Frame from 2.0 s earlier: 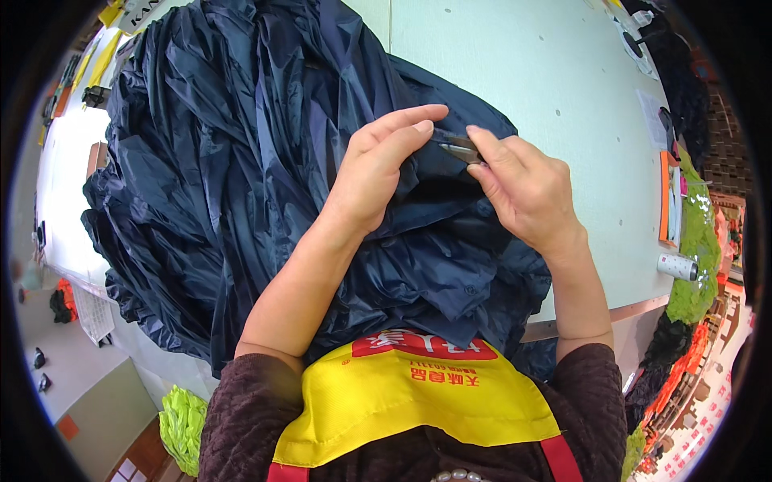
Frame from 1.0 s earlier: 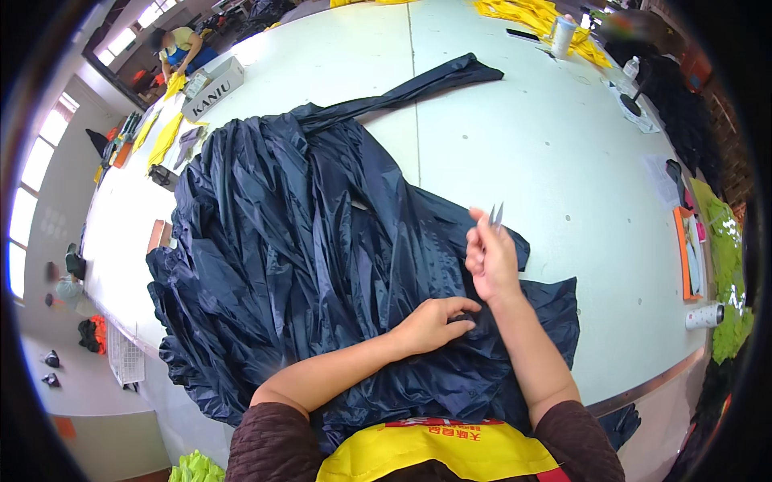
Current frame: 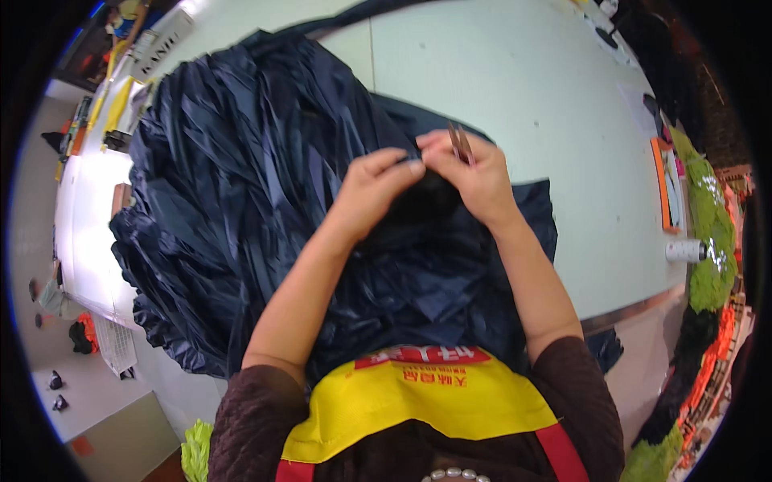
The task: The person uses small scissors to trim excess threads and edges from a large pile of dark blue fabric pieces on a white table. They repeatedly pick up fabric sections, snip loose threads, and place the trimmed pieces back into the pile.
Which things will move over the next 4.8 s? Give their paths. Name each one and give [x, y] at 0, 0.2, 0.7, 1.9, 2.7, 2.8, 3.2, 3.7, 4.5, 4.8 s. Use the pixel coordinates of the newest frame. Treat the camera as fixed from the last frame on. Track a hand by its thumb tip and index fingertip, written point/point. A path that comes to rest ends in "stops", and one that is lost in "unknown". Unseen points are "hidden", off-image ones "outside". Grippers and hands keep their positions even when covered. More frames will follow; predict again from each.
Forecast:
small thread snips: [462, 146] [459, 151] [472, 168] [478, 157] [463, 149] [463, 148] [459, 146] [439, 146] [515, 211] [399, 268]
dark blue jacket: [386, 211] [398, 223] [398, 223] [411, 223] [349, 171] [354, 169] [365, 140] [356, 218] [317, 259] [311, 258]
left hand: [414, 168]/[418, 170] [407, 155]/[420, 164] [401, 155]/[418, 161] [413, 159]/[429, 166] [327, 27]/[323, 14] [319, 23]/[315, 8] [289, 48]/[290, 46] [264, 174]/[266, 148] [303, 327]/[296, 325] [320, 329]/[317, 323]
right hand: [430, 154]/[430, 151] [433, 157]/[439, 153] [459, 186]/[467, 159] [471, 166]/[468, 140] [395, 166]/[394, 164] [395, 169]/[394, 166] [449, 141]/[440, 137] [431, 147]/[418, 151] [494, 208]/[488, 224] [385, 298]/[390, 246]

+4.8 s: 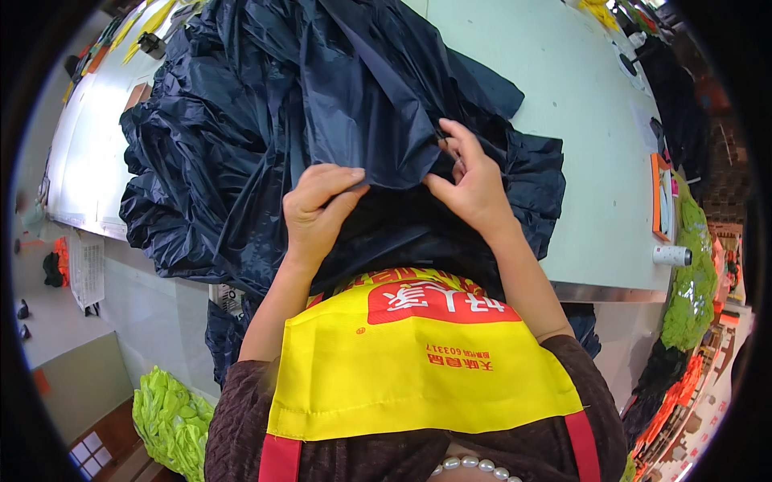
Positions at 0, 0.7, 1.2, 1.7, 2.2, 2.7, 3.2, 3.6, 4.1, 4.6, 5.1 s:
small thread snips: [449, 147] [509, 87] [499, 115] [486, 99] [470, 121] [426, 127] [458, 101] [462, 116] hidden hidden hidden
dark blue jacket: [374, 114] [377, 105] [393, 114] [365, 88] [370, 116] [375, 110] [387, 113] [384, 114] [400, 109] [392, 123] [404, 100]
pile of dark blue garments: [247, 145] [247, 145] [247, 145] [247, 145] [247, 145] [247, 145] [247, 145] [247, 145] [247, 145] [267, 112] [290, 76]
left hand: [359, 191]/[362, 177] [286, 179]/[285, 169] [383, 189]/[358, 139] [280, 144]/[281, 124] [297, 209]/[295, 197] [375, 122]/[379, 116] [382, 103]/[389, 111] [382, 103]/[390, 113] [282, 152]/[272, 122] [233, 221]/[222, 225] [311, 111]/[327, 113]
right hand: [428, 176]/[445, 127] [489, 98]/[488, 92] [479, 115]/[468, 89] [473, 103]/[476, 88] [460, 128]/[459, 111] [414, 141]/[419, 127] [441, 110]/[435, 111] [431, 114]/[441, 97] [483, 118]/[486, 120] [474, 136]/[473, 120] [494, 177]/[494, 158]

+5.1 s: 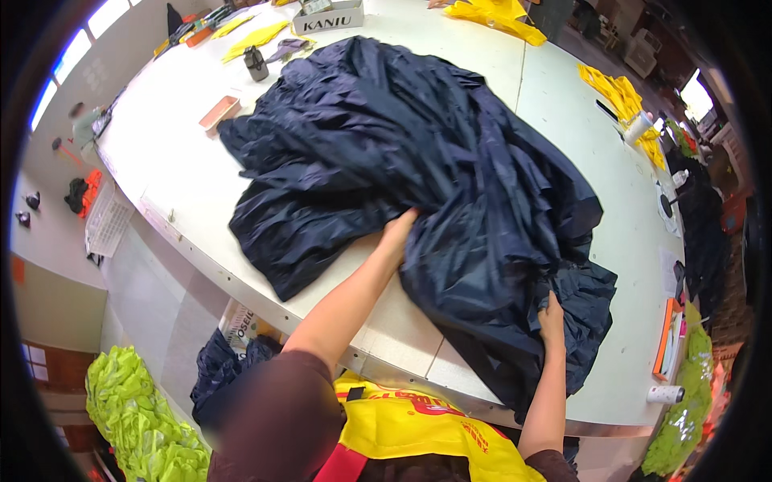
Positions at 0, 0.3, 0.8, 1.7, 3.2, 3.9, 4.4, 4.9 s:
small thread snips: hidden [626, 282] hidden hidden hidden [348, 391] [346, 387] [346, 398]
dark blue jacket: [495, 223] [543, 204] hidden hidden hidden hidden hidden hidden
pile of dark blue garments: [416, 169] [467, 142] [507, 163] [425, 441] stops
left hand: [416, 205]/[426, 211] [496, 166]/[486, 180] [305, 236]/[282, 226] [308, 460]/[310, 458] [370, 475]/[369, 475] outside [343, 438]/[345, 436] [370, 441]/[366, 443]
right hand: [545, 307]/[548, 290] [619, 283]/[619, 277] [515, 272]/[515, 258] [373, 354]/[363, 349] [359, 374]/[359, 372] [351, 396]/[345, 391] [350, 388]/[343, 384] [350, 398]/[344, 396]

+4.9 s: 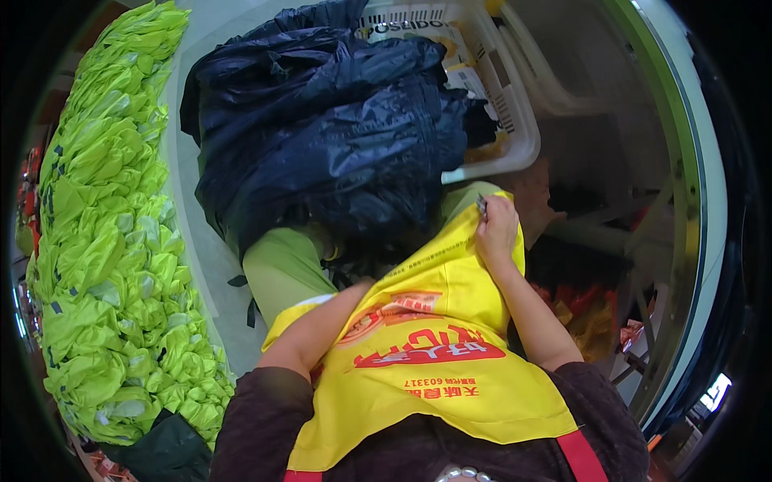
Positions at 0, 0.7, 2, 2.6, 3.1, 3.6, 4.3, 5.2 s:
small thread snips: [482, 207] [444, 133] [507, 236] [562, 204] hidden hidden [584, 286] [540, 274]
dark blue pants with white label: [350, 163] [338, 152] [428, 198] [457, 211] [440, 237] [477, 260] [481, 255] [445, 241]
left hand: [385, 291]/[372, 288] [232, 209]/[263, 211] [490, 227]/[486, 213] [449, 156]/[448, 148] [304, 231]/[306, 232] [407, 252]/[419, 242] [514, 201]/[540, 185] [525, 289]/[515, 242]
right hand: [487, 213]/[485, 201] [425, 136]/[437, 132] [499, 253]/[486, 234] [541, 201]/[534, 196] [568, 222]/[572, 224] [584, 245]/[578, 242] [577, 285]/[561, 285] [520, 282]/[521, 265]

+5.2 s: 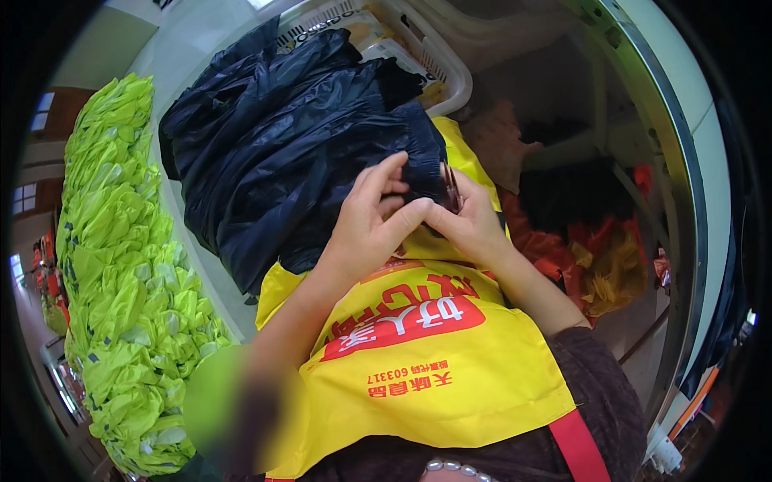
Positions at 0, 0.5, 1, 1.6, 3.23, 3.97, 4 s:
small thread snips: [451, 188] [417, 183] [401, 134] hidden [412, 166] [403, 208] [402, 210]
dark blue pants with white label: [338, 187] [325, 217] [323, 211] [323, 213] [318, 215] [324, 208] [324, 208]
left hand: [424, 205]/[404, 162] [350, 206]/[353, 178] [360, 254]/[369, 228] [395, 262]/[401, 247] [381, 230]/[372, 232] [371, 235]/[379, 225] [371, 236]/[379, 225]
right hand: [423, 201]/[426, 186] [400, 206]/[390, 180] [379, 172]/[392, 165] [322, 155]/[360, 152] [368, 176]/[373, 177] [415, 219]/[407, 205] [413, 224]/[406, 211]

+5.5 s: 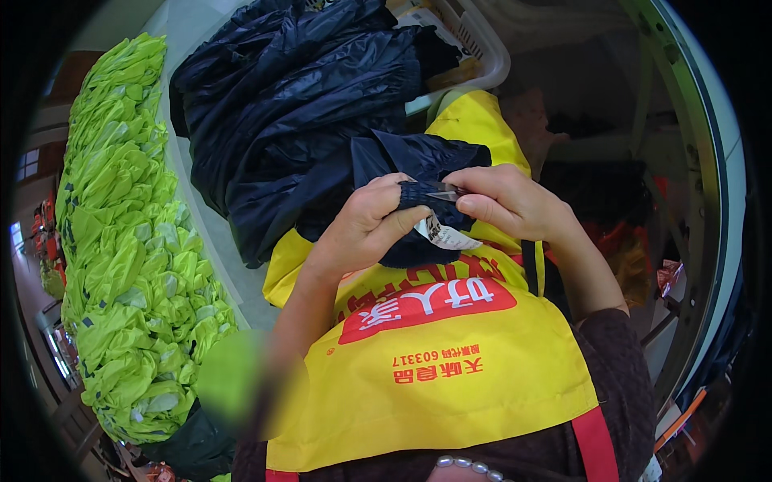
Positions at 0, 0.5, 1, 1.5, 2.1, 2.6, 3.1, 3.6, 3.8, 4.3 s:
small thread snips: [450, 193] [439, 190] [440, 199] [437, 198] [472, 180] [455, 190] [439, 197] [456, 177] [483, 131] [487, 119]
left hand: [423, 216]/[432, 204] [431, 221]/[433, 211] [432, 232]/[437, 222] [434, 234]/[437, 227] [427, 215]/[430, 212] [419, 218]/[424, 209] [424, 221]/[426, 216] [424, 222]/[420, 218] [418, 225]/[419, 221] [421, 227]/[421, 223]
right hand: [461, 204]/[447, 195] [456, 201]/[448, 194] [454, 207]/[443, 203] [451, 208]/[449, 205] [448, 186]/[447, 174] [464, 207]/[461, 190] [447, 216]/[453, 199] [430, 201]/[433, 192] [453, 155]/[456, 160] [462, 135]/[459, 142]

